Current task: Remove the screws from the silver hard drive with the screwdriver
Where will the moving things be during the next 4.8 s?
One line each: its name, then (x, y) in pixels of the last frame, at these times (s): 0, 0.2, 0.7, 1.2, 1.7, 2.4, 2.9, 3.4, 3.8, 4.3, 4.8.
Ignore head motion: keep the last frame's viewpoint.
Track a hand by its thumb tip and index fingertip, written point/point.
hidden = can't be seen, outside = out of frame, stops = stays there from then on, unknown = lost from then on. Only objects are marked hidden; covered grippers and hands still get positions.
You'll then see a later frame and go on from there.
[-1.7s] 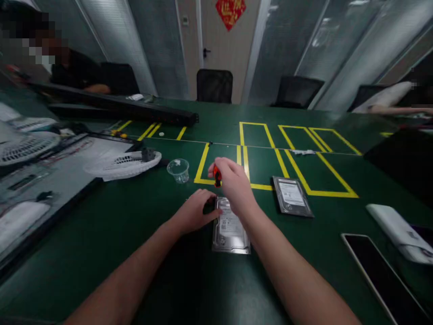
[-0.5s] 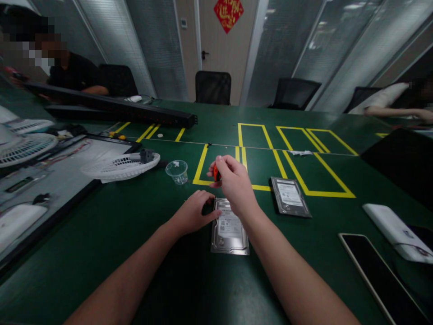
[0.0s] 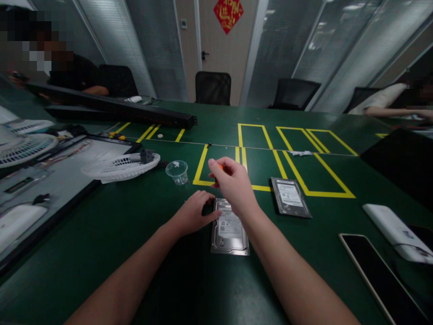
right hand: (208, 158)/(212, 171) (209, 158)/(215, 166) (211, 158)/(211, 169) (214, 161)/(215, 168) (214, 162)/(212, 167) (215, 164)/(213, 169) (216, 164)/(213, 171) (214, 163)/(213, 169) (214, 164)/(209, 170) (215, 163)/(213, 169) (214, 159)/(212, 168)

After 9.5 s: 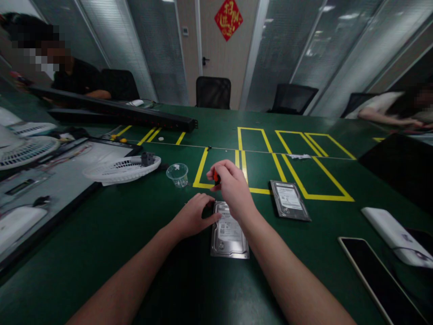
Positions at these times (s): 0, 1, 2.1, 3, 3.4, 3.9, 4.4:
red and black screwdriver: (216, 179) (218, 177) (216, 178) (209, 180) (206, 181) (213, 182) (216, 182)
right hand: (215, 166)/(212, 172) (207, 164)/(211, 172) (209, 163)/(212, 171) (203, 168)/(203, 176) (200, 171)/(200, 178) (208, 168)/(209, 175) (211, 167)/(207, 170)

